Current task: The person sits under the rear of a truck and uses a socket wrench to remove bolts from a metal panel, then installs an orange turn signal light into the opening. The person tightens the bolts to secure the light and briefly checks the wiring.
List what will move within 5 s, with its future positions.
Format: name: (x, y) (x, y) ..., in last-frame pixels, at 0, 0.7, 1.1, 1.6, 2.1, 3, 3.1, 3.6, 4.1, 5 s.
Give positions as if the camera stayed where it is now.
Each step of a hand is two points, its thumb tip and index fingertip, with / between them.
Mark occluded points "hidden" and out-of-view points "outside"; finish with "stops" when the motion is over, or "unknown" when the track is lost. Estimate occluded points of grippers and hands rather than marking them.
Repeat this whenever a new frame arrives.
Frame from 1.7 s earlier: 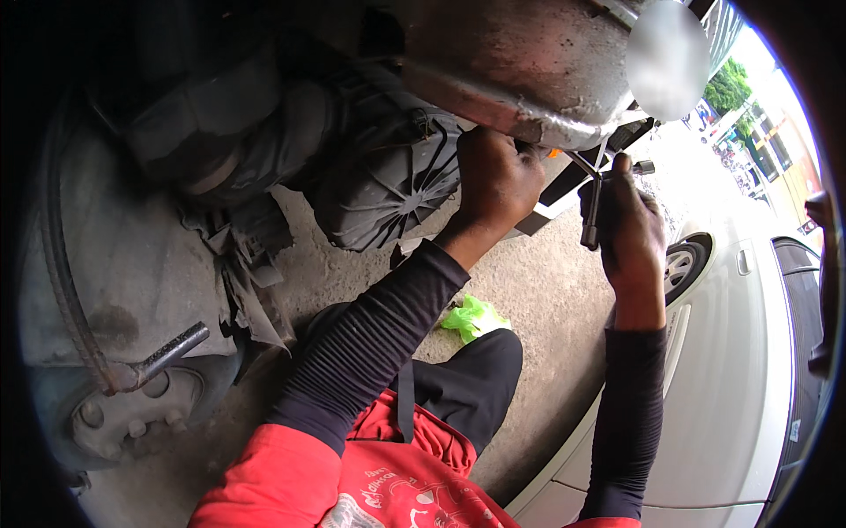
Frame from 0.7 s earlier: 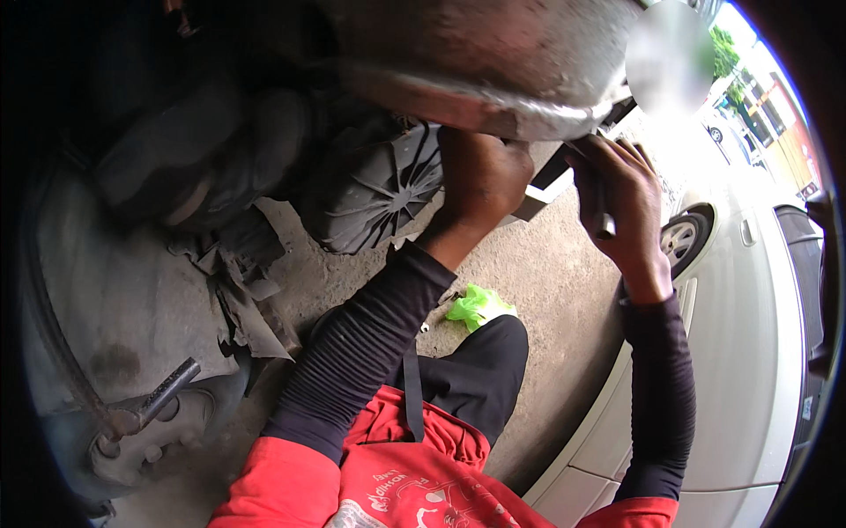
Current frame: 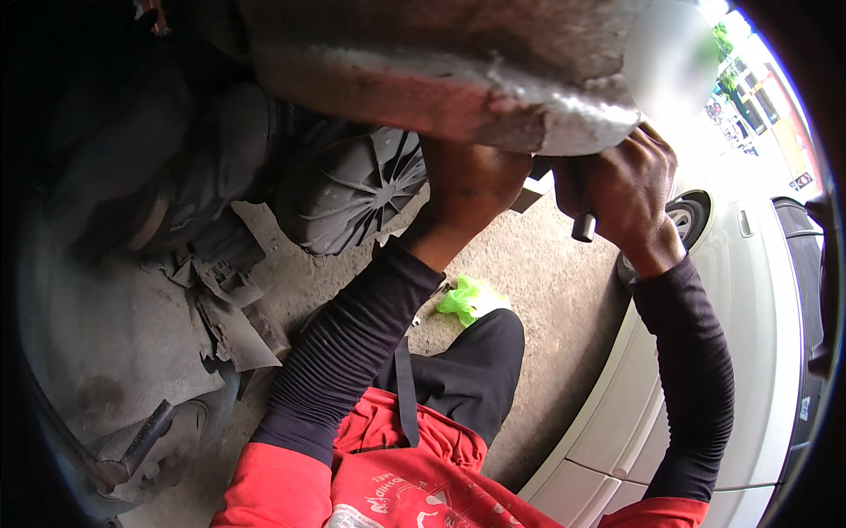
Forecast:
Y-shaped socket wrench: (583, 215) (581, 210) (578, 211) (597, 208) (613, 211) (531, 150) (567, 190) (524, 368) (401, 379) (400, 382)
left hand: (537, 119)/(524, 109) (520, 112)/(514, 102) (521, 112)/(512, 105) (527, 118)/(523, 106) (487, 117)/(482, 117) (468, 95)/(471, 98) (452, 128)/(457, 135) (395, 303)/(398, 293) (397, 303)/(403, 294) (401, 288)/(383, 287)
right hand: (563, 143)/(572, 139) (574, 148)/(564, 118) (558, 145)/(570, 133) (546, 159)/(569, 144) (605, 173)/(598, 113) (507, 135)/(553, 101) (543, 169)/(567, 136) (517, 362)/(518, 360) (397, 390)/(396, 384) (409, 307)/(405, 299)

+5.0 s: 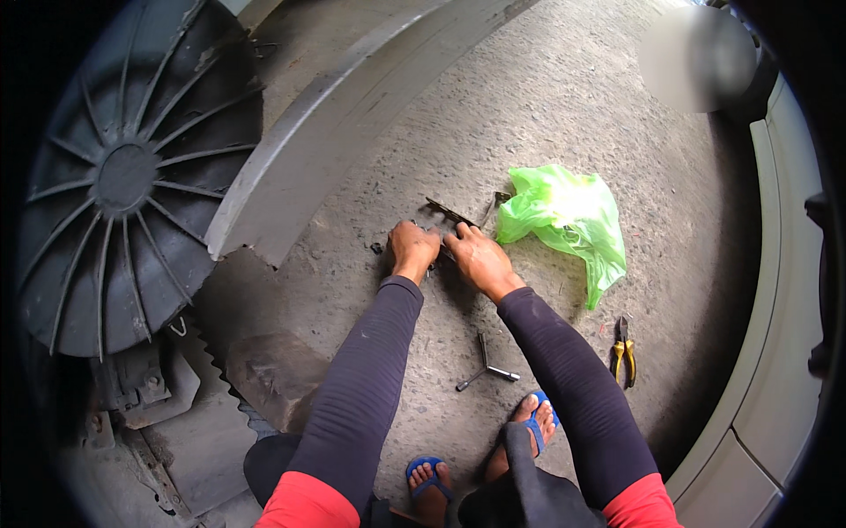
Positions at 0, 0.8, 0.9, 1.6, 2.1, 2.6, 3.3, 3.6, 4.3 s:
bunch of silver spanners: hidden (396, 320) (396, 323) (447, 334) (413, 322) (443, 341) (477, 357) (460, 350) (449, 310)
black tape roll: (543, 334) (543, 334) (543, 334) (543, 334) (543, 334) (522, 326) (491, 314) (458, 306) (455, 264)
left hand: (440, 229)/(417, 238) (380, 267)/(382, 279) (382, 270)/(382, 283) (412, 277)/(437, 271) (394, 287)/(409, 282) (423, 287)/(430, 305) (469, 301)/(485, 319) (440, 289)/(454, 312) (443, 256)/(456, 270)
right hand: (461, 253)/(451, 243) (426, 266)/(432, 249) (426, 268)/(428, 252) (429, 299)/(426, 286) (428, 262)/(426, 258) (525, 337)/(533, 297) (594, 347)/(602, 332) (508, 312)/(501, 287) (529, 319)/(530, 308)

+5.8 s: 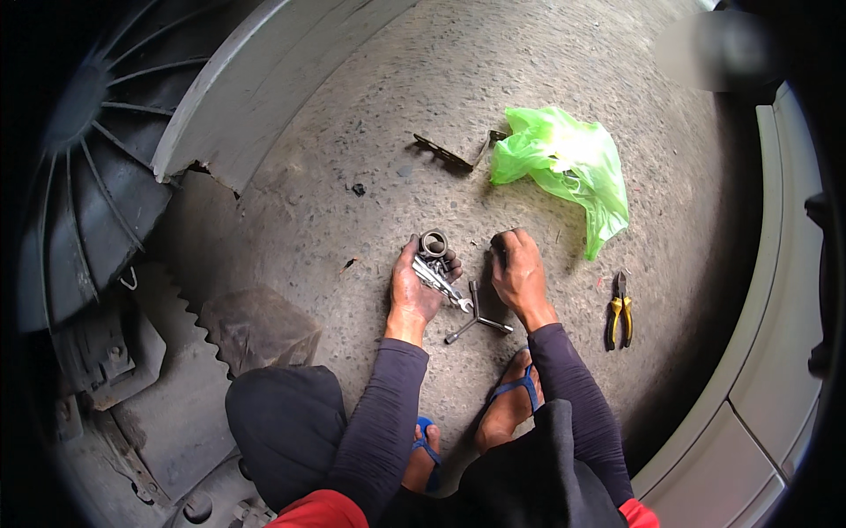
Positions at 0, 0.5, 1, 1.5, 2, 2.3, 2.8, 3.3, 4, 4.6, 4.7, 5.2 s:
Y-shaped socket wrench: (476, 318) (476, 318) (464, 319) (609, 360) hidden hidden hidden hidden hidden hidden hidden hidden
bunch of silver spanners: (438, 281) (425, 272) (420, 237) (405, 201) (379, 212) (437, 259) (760, 97) hidden hidden hidden hidden hidden
black tape roll: (434, 244) (432, 243) (447, 186) (434, 173) (400, 172) (462, 218) hidden hidden hidden hidden hidden hidden
yellow-handled pliers: (619, 310) (619, 310) (619, 310) (617, 306) (564, 278) (568, 270) (721, 18) hidden hidden hidden hidden hidden
green plastic bag: (564, 161) (564, 161) (564, 161) (564, 161) (570, 157) (572, 152) (764, 85) hidden hidden hidden hidden hidden
rusty slotted metal bracket: (453, 156) (453, 156) (453, 156) (459, 168) (426, 127) (504, 150) hidden hidden hidden hidden hidden hidden
left hand: (408, 238)/(436, 242) (408, 235)/(433, 241) (449, 154)/(442, 188) (435, 147)/(436, 172) (385, 145)/(400, 169) (459, 185)/(474, 218) unknown
right hand: (495, 255)/(493, 241) (456, 275)/(457, 255) (466, 303)/(476, 283) (603, 312)/(633, 304) (567, 246)/(565, 233) (563, 229)/(552, 229) outside unknown

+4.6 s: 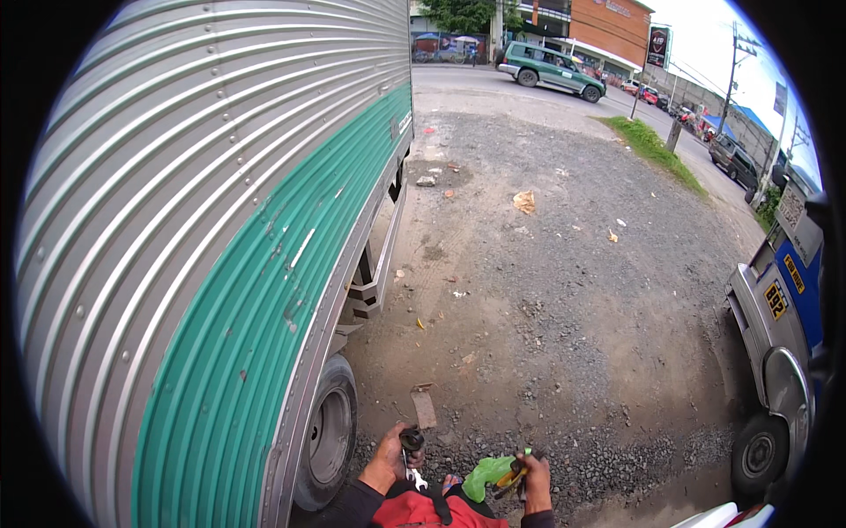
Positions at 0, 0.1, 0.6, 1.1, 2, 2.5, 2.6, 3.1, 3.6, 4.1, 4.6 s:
Y-shaped socket wrench: hidden hidden hidden (466, 215) (470, 250) stops
bunch of silver spanners: (414, 475) (400, 430) (433, 213) (437, 219) (433, 247) (440, 245) (434, 251) (431, 249) stops
black tape roll: (411, 438) (394, 398) (433, 205) (434, 217) (430, 243) (438, 241) (433, 246) stops
yellow-handled pliers: (514, 475) (520, 413) (507, 216) (461, 209) (471, 248) (464, 234) (464, 234) (464, 234) hidden hidden hidden
green plastic bag: (488, 475) (506, 427) (493, 211) (453, 210) stops
rusty slotted metal bracket: (423, 405) (402, 368) (438, 197) (434, 213) (429, 238) (438, 233) (439, 228) (443, 223) (429, 189) (391, 168) (385, 171)
left hand: (405, 423)/(412, 443) (388, 383)/(397, 402) (430, 206)/(433, 211) (430, 218)/(433, 220) (426, 243)/(429, 246) (433, 242)/(438, 244) (428, 245)/(432, 250) (436, 250)/(429, 247) (426, 194)/(429, 196) (391, 170)/(389, 170) (385, 171)/(383, 170)
right hand: (521, 457)/(521, 458) (526, 394)/(526, 397) (507, 211)/(507, 214) (456, 213)/(455, 217) (471, 253)/(473, 250) (437, 234)/(441, 234) (438, 231)/(442, 230) (445, 221)/(444, 220) (427, 184)/(422, 182) (415, 187)/(411, 182) (419, 191)/(415, 188)

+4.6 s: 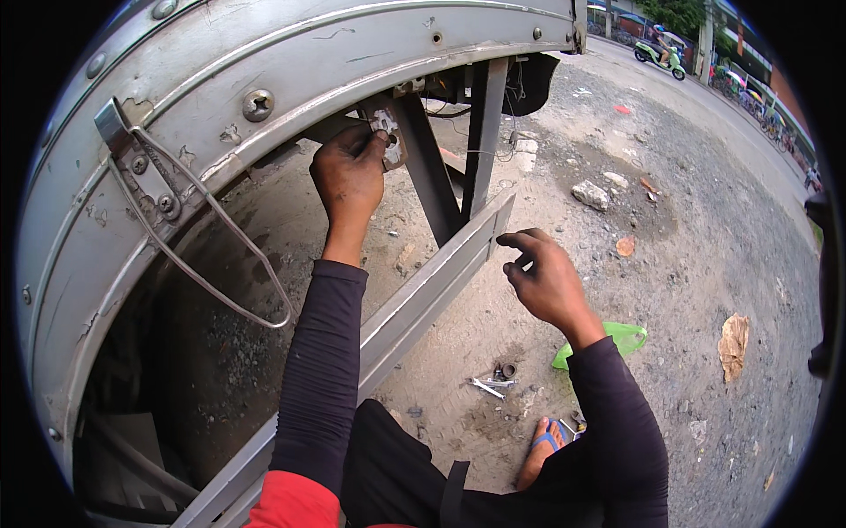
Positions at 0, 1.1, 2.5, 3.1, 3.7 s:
rusty slotted metal bracket: (386, 136) (359, 122) (392, 125) (378, 113) (426, 170)
left hand: (380, 136)/(377, 133) (366, 146)/(366, 143) (376, 119)/(372, 110) (370, 119)/(370, 111) (430, 188)/(427, 181)
right hand: (512, 267)/(503, 242) (482, 415)/(468, 394) (466, 423)/(449, 401) (470, 438)/(454, 418) (494, 420)/(480, 398)

